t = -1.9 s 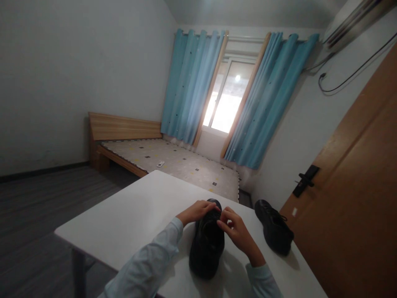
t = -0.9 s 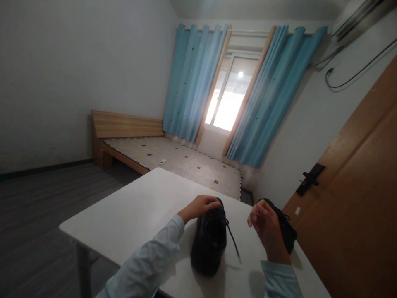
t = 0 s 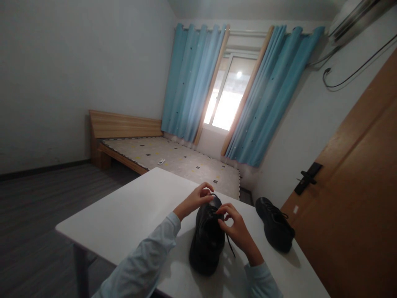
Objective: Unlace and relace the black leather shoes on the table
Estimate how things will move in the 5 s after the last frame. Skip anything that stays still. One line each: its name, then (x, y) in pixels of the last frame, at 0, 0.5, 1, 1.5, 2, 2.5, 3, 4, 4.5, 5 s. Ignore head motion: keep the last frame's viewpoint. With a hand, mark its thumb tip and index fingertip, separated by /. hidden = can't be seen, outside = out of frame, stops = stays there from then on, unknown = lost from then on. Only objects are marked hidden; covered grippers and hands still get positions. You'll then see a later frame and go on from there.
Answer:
left hand: (214, 199)/(212, 193) (203, 187)/(203, 181) (213, 218)/(217, 213) (213, 222)/(216, 214) stops
right hand: (221, 221)/(217, 216) (221, 221)/(217, 217) (220, 221)/(215, 218) (219, 220)/(214, 218) (219, 220)/(216, 221) (220, 222)/(215, 221) (221, 219)/(221, 219) (221, 218)/(220, 221) (222, 219)/(219, 221) (225, 224)/(221, 224)

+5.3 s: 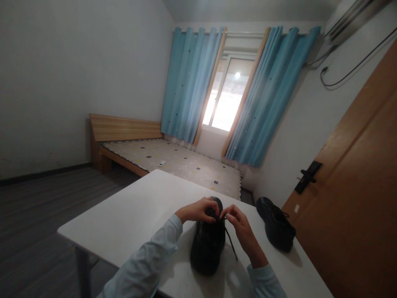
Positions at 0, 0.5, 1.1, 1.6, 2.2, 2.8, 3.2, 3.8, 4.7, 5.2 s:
black shoelace: (221, 218) (223, 215) (216, 218) (222, 219) (219, 216) (220, 215) (219, 214) (221, 213) (229, 208) (230, 207)
left hand: (215, 224)/(217, 217) (215, 217)/(218, 214) (199, 180)/(202, 191) (212, 205)/(208, 205) (216, 217)/(216, 213) stops
right hand: (226, 214)/(225, 218) (232, 210)/(233, 207) (243, 206)/(240, 211) (224, 216)/(225, 219) (218, 213)/(221, 216) (219, 211)/(221, 216) (219, 207)/(222, 214) (223, 210)/(227, 207) (240, 205)/(242, 203) (240, 204)/(243, 205)

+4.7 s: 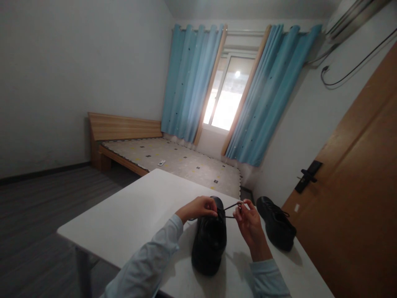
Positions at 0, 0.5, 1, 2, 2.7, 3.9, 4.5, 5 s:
black shoelace: (231, 208) (232, 207) (226, 227) (220, 216) (218, 213) (214, 208) (215, 209) (226, 214)
left hand: (218, 217)/(216, 214) (218, 217)/(215, 214) (218, 217)/(215, 214) (218, 214)/(215, 213) (222, 211)/(220, 209) (216, 201)/(212, 199) (211, 207)/(212, 205) (211, 197)/(211, 204)
right hand: (242, 205)/(244, 203) (242, 205)/(245, 205) (229, 211)/(229, 204) (218, 226)/(217, 206) (218, 226)/(217, 205) (219, 226)/(218, 206) (218, 226)/(218, 206) (228, 210)/(226, 211)

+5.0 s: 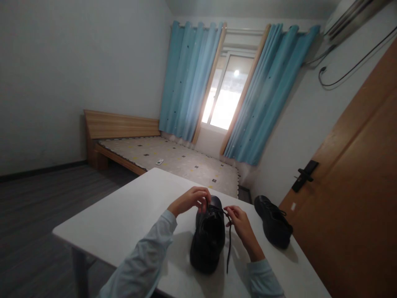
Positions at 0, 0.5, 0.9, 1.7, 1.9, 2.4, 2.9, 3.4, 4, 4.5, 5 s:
black shoelace: (223, 213) (218, 210) (222, 212) (222, 209) (224, 207) (226, 207) (228, 213) (230, 212) (227, 214) (214, 210) (215, 210)
left hand: (208, 196)/(209, 203) (211, 205)/(212, 203) (213, 223)/(218, 206) (212, 223)/(218, 206) (212, 223)/(217, 206) (212, 223)/(217, 207) (212, 223)/(217, 207) (212, 223)/(217, 207) (212, 205)/(212, 202) (211, 211)/(209, 209) (212, 209)/(209, 209)
right hand: (226, 208)/(223, 210) (221, 211)/(223, 213) (218, 209)/(221, 213) (223, 205)/(223, 203) (228, 204)/(229, 202) (229, 206)/(230, 204) (228, 216)/(230, 220) (237, 214)/(240, 218) (241, 224)/(227, 207) (217, 223)/(218, 203) (216, 223)/(216, 205)

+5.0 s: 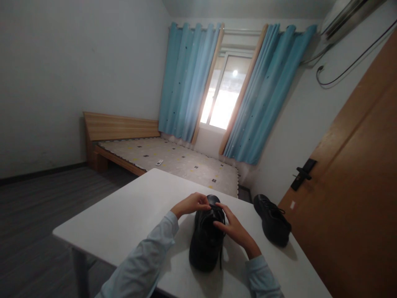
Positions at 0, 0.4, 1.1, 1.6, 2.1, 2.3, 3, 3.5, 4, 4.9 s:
black shoelace: (214, 209) (214, 209) (214, 210) (213, 207) (211, 204) (211, 204) (209, 208) (208, 200) (205, 195) (219, 209)
left hand: (211, 209)/(208, 209) (212, 204)/(208, 207) (212, 209)/(208, 208) (213, 201)/(209, 205) (214, 197)/(209, 199) (213, 198)/(208, 200) (206, 211)/(202, 209) (205, 191)/(203, 195) (201, 184)/(198, 188) (208, 191)/(208, 202)
right hand: (215, 222)/(215, 204) (217, 224)/(216, 204) (218, 226)/(217, 205) (218, 226)/(217, 205) (217, 224)/(216, 205) (217, 224)/(216, 205) (218, 225)/(216, 206) (219, 225)/(217, 206) (219, 225)/(217, 206) (225, 208)/(221, 209)

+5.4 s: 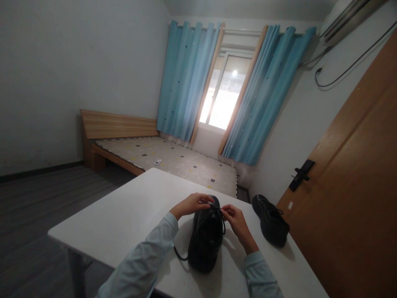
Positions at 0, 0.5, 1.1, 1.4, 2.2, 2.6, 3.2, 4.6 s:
black shoelace: (218, 209) (220, 210) (220, 208) (221, 208) (223, 205) (223, 205) (224, 212) (232, 203)
right hand: (220, 210)/(221, 212) (220, 208)/(221, 212) (221, 205)/(223, 209) (223, 206)/(224, 205) (228, 205)/(230, 203) (228, 207)/(230, 204) (225, 214)/(226, 215) (244, 202)/(247, 201)

